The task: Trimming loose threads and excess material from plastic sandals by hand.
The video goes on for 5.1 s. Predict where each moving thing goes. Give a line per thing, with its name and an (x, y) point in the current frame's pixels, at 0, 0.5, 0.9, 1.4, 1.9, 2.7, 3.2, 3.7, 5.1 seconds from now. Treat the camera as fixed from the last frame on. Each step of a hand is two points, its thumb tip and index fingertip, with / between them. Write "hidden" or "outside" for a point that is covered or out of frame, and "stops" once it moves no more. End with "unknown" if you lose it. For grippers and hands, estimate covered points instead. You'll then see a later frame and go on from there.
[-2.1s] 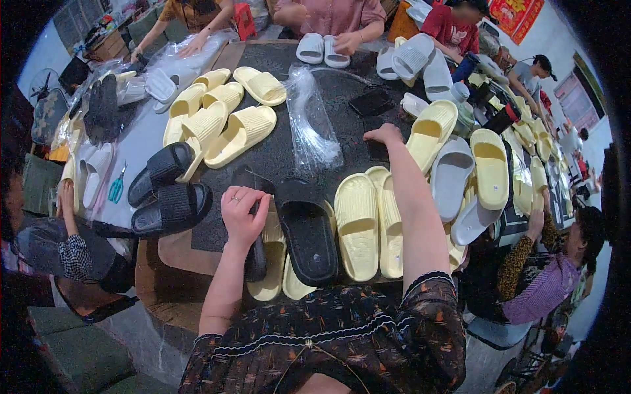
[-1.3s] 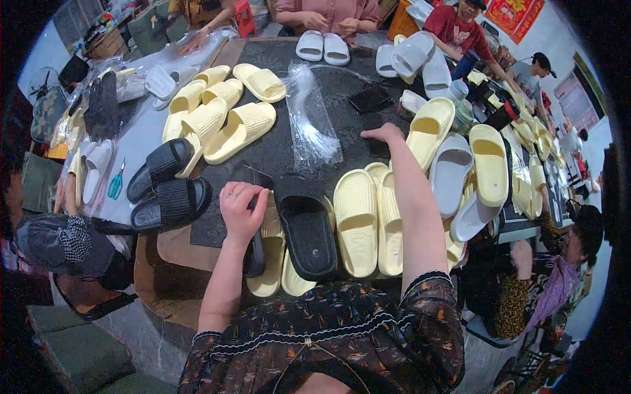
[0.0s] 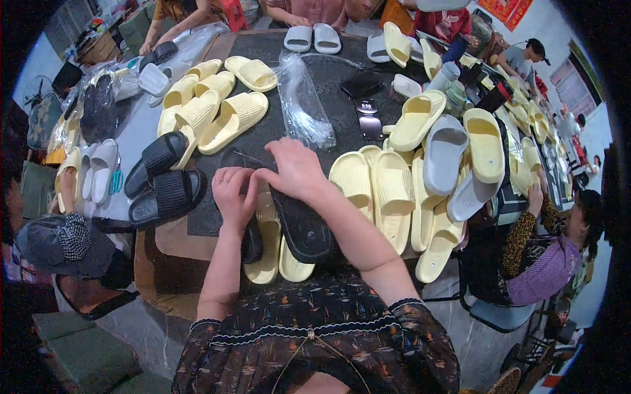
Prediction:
black slide sandal: (247, 210) (239, 209) (248, 226) (249, 230) (254, 233) (260, 234) (257, 237) (257, 242) (272, 237)
black slide sandal: (301, 215) (300, 212) (312, 217) (314, 224) (313, 225) (313, 223) (312, 226) (310, 229) (317, 217)
left hand: (255, 176)/(251, 172) (249, 180)/(230, 163) (262, 203)/(240, 177) (252, 185)/(237, 175) (267, 188)/(247, 177) (273, 174)/(270, 169) (265, 175)/(263, 170) (275, 180)/(269, 175) (290, 171)/(286, 166)
right hand: (258, 174)/(270, 154) (279, 168)/(280, 158) (292, 171)/(288, 164) (286, 184)/(290, 164) (287, 175)/(287, 157) (290, 164)/(291, 166) (279, 183)/(281, 175) (280, 185)/(279, 178) (308, 160)/(304, 157)

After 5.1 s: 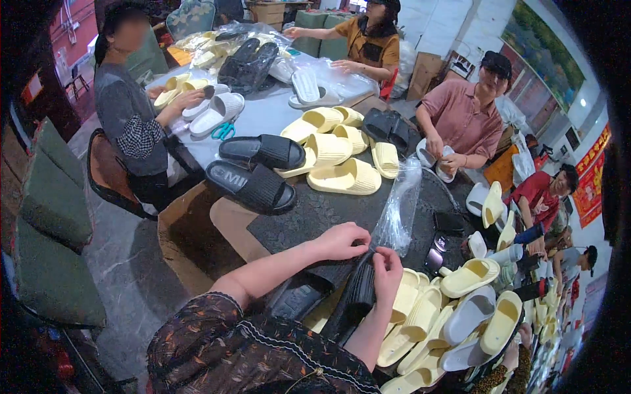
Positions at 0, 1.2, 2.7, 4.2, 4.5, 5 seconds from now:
right hand: (382, 254)/(380, 249) (376, 252)/(375, 252) (370, 249)/(370, 249) (365, 251)/(366, 253) stops

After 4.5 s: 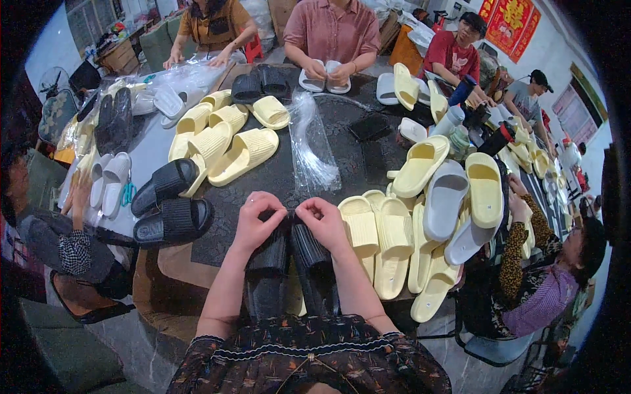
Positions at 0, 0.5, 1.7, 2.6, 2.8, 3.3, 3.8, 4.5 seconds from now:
black slide sandal: (268, 264) (268, 268) (267, 270) (268, 268) (268, 268) (265, 261) (260, 251) (404, 186)
black slide sandal: (314, 264) (314, 265) (316, 265) (312, 267) (310, 267) (316, 245) (300, 248) (457, 192)
left hand: (284, 214)/(280, 211) (286, 214)/(281, 211) (287, 213)/(282, 210) (281, 212)/(279, 209) (280, 211)/(278, 208) (268, 199)/(269, 202) (248, 195)/(250, 197) (242, 199)/(245, 194)
right hand: (296, 211)/(299, 211) (295, 212)/(297, 211) (297, 211)/(299, 210) (293, 209)/(296, 208) (298, 204)/(305, 203) (294, 281)/(315, 275) (266, 280)/(290, 267) (408, 217)/(424, 222)

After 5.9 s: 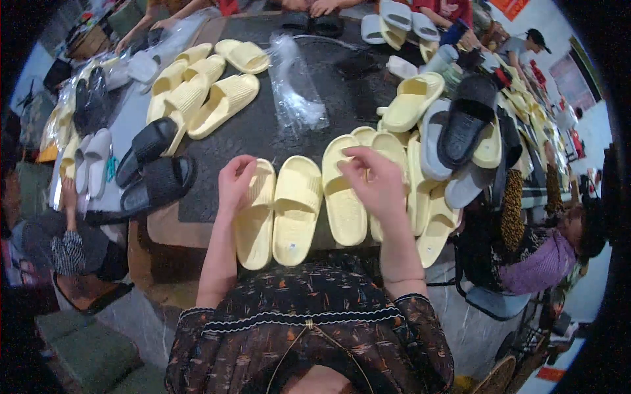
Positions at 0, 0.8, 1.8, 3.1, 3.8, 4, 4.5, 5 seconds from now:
black ribbed slide sandal: (146, 151) (146, 151) (148, 165) (243, 191) (246, 211) (244, 217) (253, 218) (249, 215)
black ribbed slide sandal: (158, 185) (158, 185) (177, 193) (295, 193) (296, 203) (295, 209) (301, 208) (301, 206)
left hand: (253, 164)/(253, 161) (147, 175)/(136, 158) (149, 180)/(153, 179) (271, 205)/(251, 189) (259, 227)/(259, 214) (233, 183)/(230, 174) (256, 184)/(253, 177) (260, 166)/(250, 147)
right hand: (342, 165)/(347, 153) (279, 187)/(284, 175) (281, 187)/(285, 176) (330, 161)/(327, 136) (299, 176)/(299, 166) (295, 169)/(301, 164) (274, 160)/(280, 152) (297, 131)/(295, 134)

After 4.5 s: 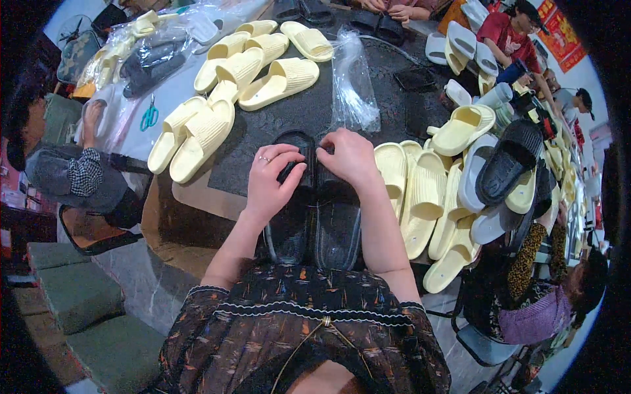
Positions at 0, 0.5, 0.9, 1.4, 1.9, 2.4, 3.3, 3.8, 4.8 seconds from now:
left hand: (301, 167)/(299, 159) (309, 150)/(303, 129) (321, 138)/(322, 134) (324, 140)/(323, 135) (324, 143)/(323, 136) (321, 140)/(321, 132) (322, 136)/(321, 119) (324, 138)/(319, 113) (324, 140)/(322, 134)
right hand: (322, 149)/(329, 143) (351, 126)/(349, 130) (339, 138)/(345, 127) (344, 137)/(346, 138) (344, 136)/(346, 137) (348, 135)/(349, 136) (339, 138)/(340, 137) stops

